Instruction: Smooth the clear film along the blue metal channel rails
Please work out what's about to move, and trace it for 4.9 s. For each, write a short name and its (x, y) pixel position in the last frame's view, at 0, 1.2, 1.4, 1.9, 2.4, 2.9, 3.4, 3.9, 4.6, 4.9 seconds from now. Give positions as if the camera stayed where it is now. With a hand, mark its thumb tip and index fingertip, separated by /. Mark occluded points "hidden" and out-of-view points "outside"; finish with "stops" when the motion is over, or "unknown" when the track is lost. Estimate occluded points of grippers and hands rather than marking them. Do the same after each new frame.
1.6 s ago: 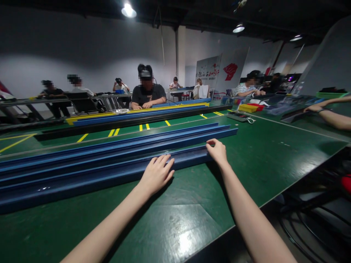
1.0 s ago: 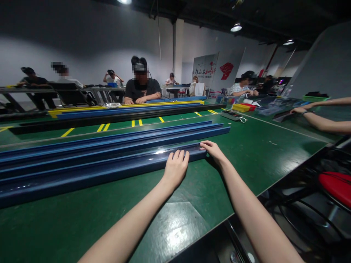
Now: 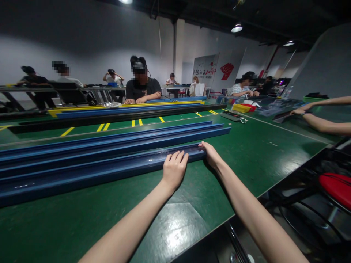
left hand: (186, 161)/(188, 155) (180, 160)/(182, 154) (180, 160)/(182, 154) (182, 159)/(181, 156) (183, 159)/(180, 157) stops
right hand: (201, 140)/(199, 146) (197, 146)/(198, 149) (197, 147)/(199, 150) (196, 149)/(199, 153) (195, 150)/(199, 154) stops

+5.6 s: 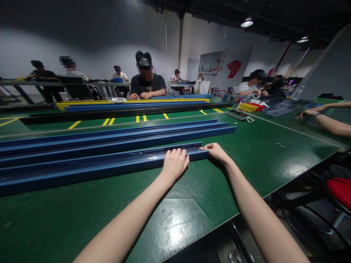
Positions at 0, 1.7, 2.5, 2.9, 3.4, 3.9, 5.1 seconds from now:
blue metal channel rail lined with clear film: (105, 165) (103, 165) (103, 166) (101, 166) (96, 167) (95, 167) (88, 168)
left hand: (187, 157)/(184, 156) (188, 156)/(182, 156) (188, 156)/(182, 155) (185, 158)/(182, 156) (181, 158)/(180, 156) (182, 158)/(179, 156) (166, 167)/(164, 161)
right hand: (199, 149)/(204, 154) (202, 148)/(203, 151) (201, 148)/(203, 152) (204, 143)/(204, 147) (190, 155)/(195, 154) (190, 154)/(195, 155) (198, 153)/(201, 153)

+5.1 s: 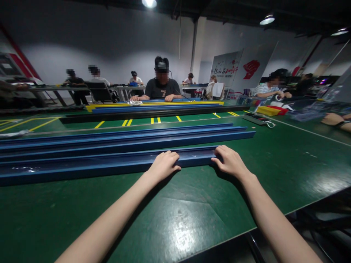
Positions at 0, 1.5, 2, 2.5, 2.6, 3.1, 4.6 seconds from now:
left hand: (180, 169)/(178, 162) (174, 165)/(173, 161) (173, 165)/(170, 158) stops
right hand: (213, 158)/(216, 157) (190, 159)/(193, 157) (182, 159)/(187, 157) (182, 158)/(189, 158) (182, 158)/(189, 158) (185, 150)/(190, 156) (182, 149)/(185, 154)

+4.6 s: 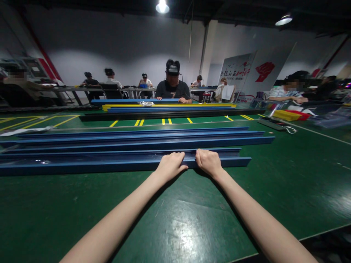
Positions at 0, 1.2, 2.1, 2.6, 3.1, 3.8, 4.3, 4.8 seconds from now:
blue metal channel rail lined with clear film: (126, 162) (132, 161) stops
right hand: (196, 152)/(198, 157) (216, 149)/(217, 156) (203, 151)/(207, 157) (204, 151)/(206, 158) (204, 151)/(206, 158) (197, 149)/(199, 156) stops

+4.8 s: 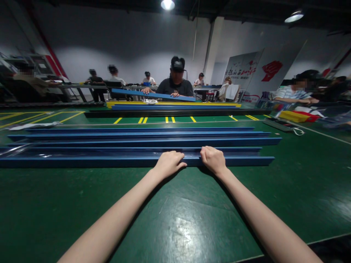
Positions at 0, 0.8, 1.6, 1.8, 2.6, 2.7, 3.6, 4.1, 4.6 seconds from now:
blue metal channel rail lined with clear film: (137, 158) (136, 158) (137, 158) (137, 158) (146, 158) (146, 158) (147, 157) (147, 158) (151, 157)
right hand: (202, 148)/(203, 155) (202, 149)/(204, 156) (196, 158)/(201, 158) (196, 159)/(200, 159) (216, 158)/(222, 159) (216, 158)/(222, 159) (199, 161)/(206, 159) (200, 161)/(208, 158) (208, 159)/(216, 158)

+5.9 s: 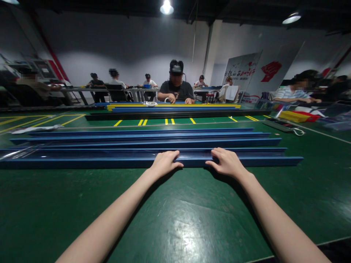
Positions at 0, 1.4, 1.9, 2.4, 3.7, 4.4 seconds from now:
blue metal channel rail lined with clear film: (151, 159) (151, 159) (155, 160) (158, 158) stops
right hand: (207, 161)/(214, 160) (193, 161)/(202, 158) (202, 160)/(209, 159) (211, 158)/(218, 159) (201, 163)/(208, 160) (193, 161)/(199, 160)

